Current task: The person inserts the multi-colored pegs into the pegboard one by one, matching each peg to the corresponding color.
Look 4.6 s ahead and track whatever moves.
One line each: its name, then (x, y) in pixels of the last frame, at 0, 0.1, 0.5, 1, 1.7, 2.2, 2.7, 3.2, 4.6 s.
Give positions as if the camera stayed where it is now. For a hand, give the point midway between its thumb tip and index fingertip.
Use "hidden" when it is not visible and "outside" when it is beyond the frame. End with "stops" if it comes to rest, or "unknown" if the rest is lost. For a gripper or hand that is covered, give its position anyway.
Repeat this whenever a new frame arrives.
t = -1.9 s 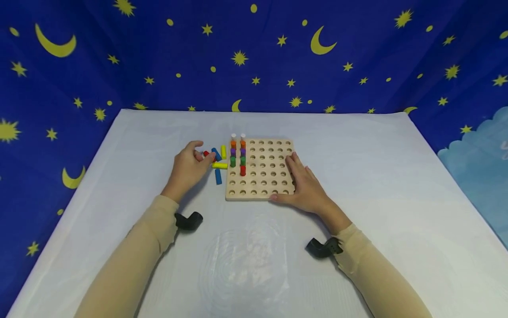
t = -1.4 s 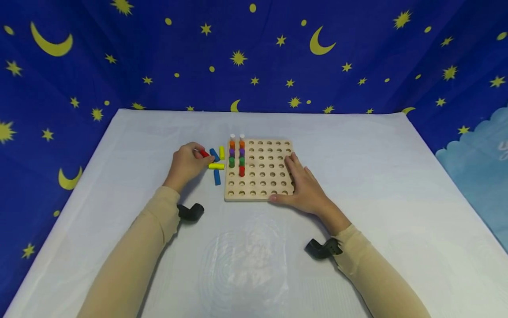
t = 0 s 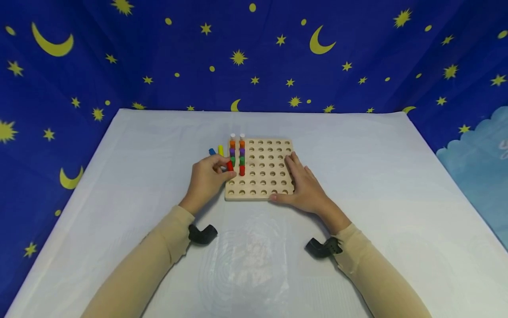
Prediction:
blue peg: (217, 174) (217, 174) (217, 174) (217, 174) (220, 178) (229, 175) (242, 177) stops
left hand: (231, 167) (231, 168) (232, 170) (219, 169) (223, 176) (231, 176) (243, 183) (245, 184) (212, 150)

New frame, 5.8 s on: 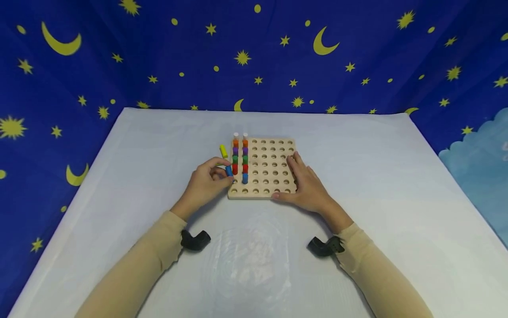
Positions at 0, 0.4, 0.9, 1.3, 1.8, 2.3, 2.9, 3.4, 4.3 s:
yellow peg: (221, 162) (221, 162) (221, 162) (222, 162) (217, 167) (239, 183) (246, 188) stops
left hand: (231, 172) (233, 176) (228, 165) (218, 160) (219, 168) (241, 186) (248, 191) (222, 153) (219, 153)

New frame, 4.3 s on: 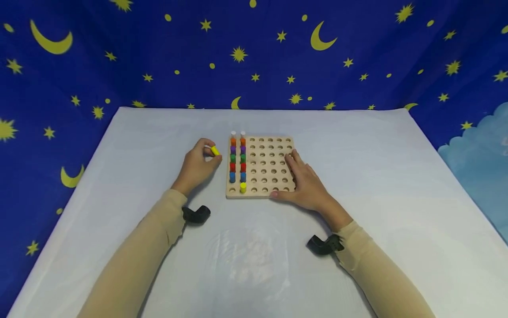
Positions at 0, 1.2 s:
yellow peg: (215, 151) (232, 186)
left hand: (216, 152) (233, 189)

